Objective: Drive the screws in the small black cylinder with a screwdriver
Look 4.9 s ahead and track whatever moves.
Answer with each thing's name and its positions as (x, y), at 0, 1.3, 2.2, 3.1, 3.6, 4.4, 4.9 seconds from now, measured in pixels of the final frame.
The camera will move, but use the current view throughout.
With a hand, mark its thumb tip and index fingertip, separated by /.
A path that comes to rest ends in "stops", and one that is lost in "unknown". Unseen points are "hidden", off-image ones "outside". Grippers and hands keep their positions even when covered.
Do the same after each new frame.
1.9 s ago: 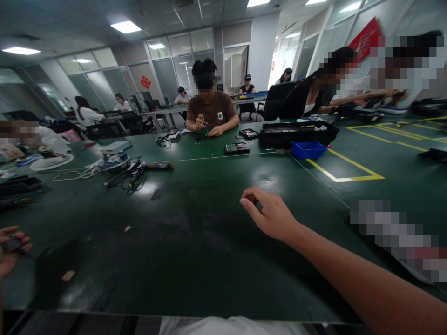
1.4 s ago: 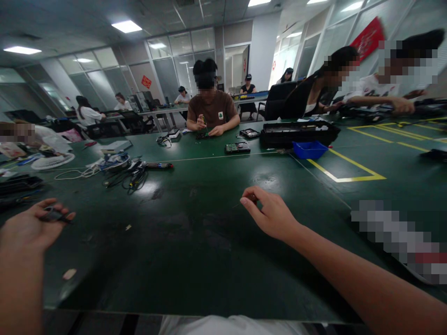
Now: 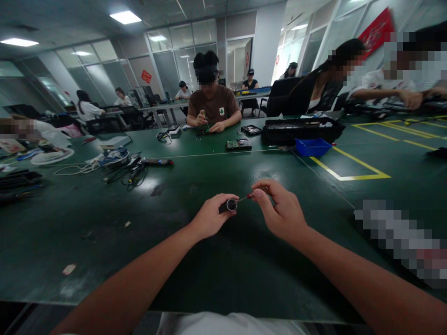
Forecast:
left hand: (234, 212)/(238, 198) (234, 210)/(236, 197) (231, 207)/(233, 194) stops
right hand: (256, 191)/(251, 189) (254, 196)/(246, 192) (249, 199)/(244, 187) (251, 190)/(249, 190) (259, 180)/(255, 185) (255, 184)/(253, 189) (253, 187)/(251, 192)

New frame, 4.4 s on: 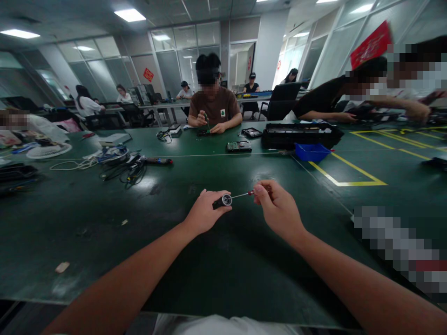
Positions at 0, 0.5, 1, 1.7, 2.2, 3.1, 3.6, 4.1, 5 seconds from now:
right hand: (255, 186)/(253, 191) (254, 189)/(251, 194) (255, 187)/(253, 192) (253, 194)/(245, 191) (248, 198)/(242, 188) (251, 194)/(247, 187) (249, 196)/(250, 192) (261, 180)/(257, 187) (249, 196)/(248, 196)

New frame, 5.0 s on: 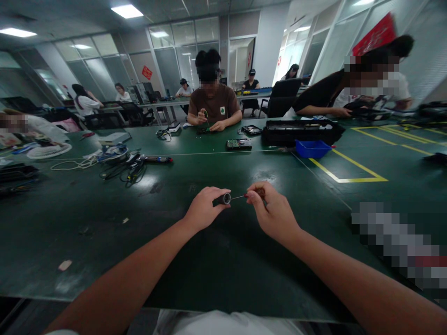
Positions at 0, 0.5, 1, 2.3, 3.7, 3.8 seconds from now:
small black cylinder: (223, 199) (223, 198) (223, 199) (223, 199) (227, 207) (227, 206)
left hand: (228, 205)/(231, 192) (228, 204)/(230, 192) (229, 206)/(230, 194) (229, 207)/(230, 194) (231, 209)/(235, 206) (231, 209)/(234, 206)

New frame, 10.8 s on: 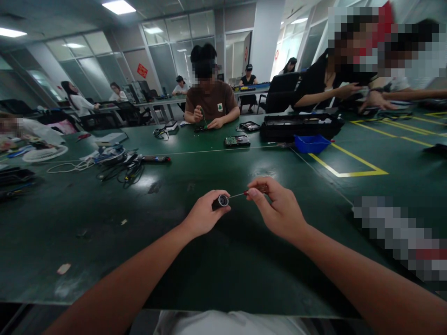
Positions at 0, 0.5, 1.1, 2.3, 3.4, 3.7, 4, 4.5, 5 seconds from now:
small black cylinder: (221, 201) (222, 203) (221, 202) (221, 200) (221, 201) (221, 202) (221, 201) (222, 204) (226, 209)
left hand: (229, 207)/(230, 198) (232, 211)/(232, 201) (231, 209)/(231, 197) (229, 207)/(230, 195) (229, 209)/(230, 196) (230, 210)/(230, 196) (229, 207)/(230, 195) (229, 210)/(230, 197) (233, 215)/(237, 204)
right hand: (250, 191)/(249, 189) (249, 188)/(248, 188) (248, 195)/(245, 193) (248, 190)/(248, 190) (246, 191)/(245, 194) (247, 194)/(242, 195) (249, 191)/(243, 188) (248, 188)/(245, 193) (255, 178)/(251, 187)

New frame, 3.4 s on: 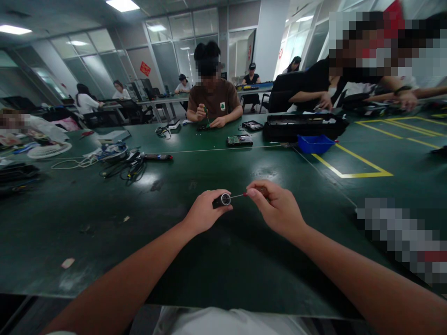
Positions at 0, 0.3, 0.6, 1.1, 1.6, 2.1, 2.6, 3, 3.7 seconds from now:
small black cylinder: (222, 200) (222, 200) (222, 199) (223, 202) (227, 207) (224, 202) stops
left hand: (231, 208)/(231, 195) (231, 208)/(231, 195) (231, 206)/(231, 194) (231, 208)/(232, 196) (234, 214)/(238, 203) (232, 209)/(233, 196) stops
right hand: (248, 190)/(246, 193) (249, 193)/(244, 194) (251, 190)/(245, 187) (251, 187)/(247, 192) (257, 177)/(253, 186) (257, 181)/(253, 186) (252, 189)/(249, 189) (251, 188)/(248, 188) (254, 190)/(251, 189)

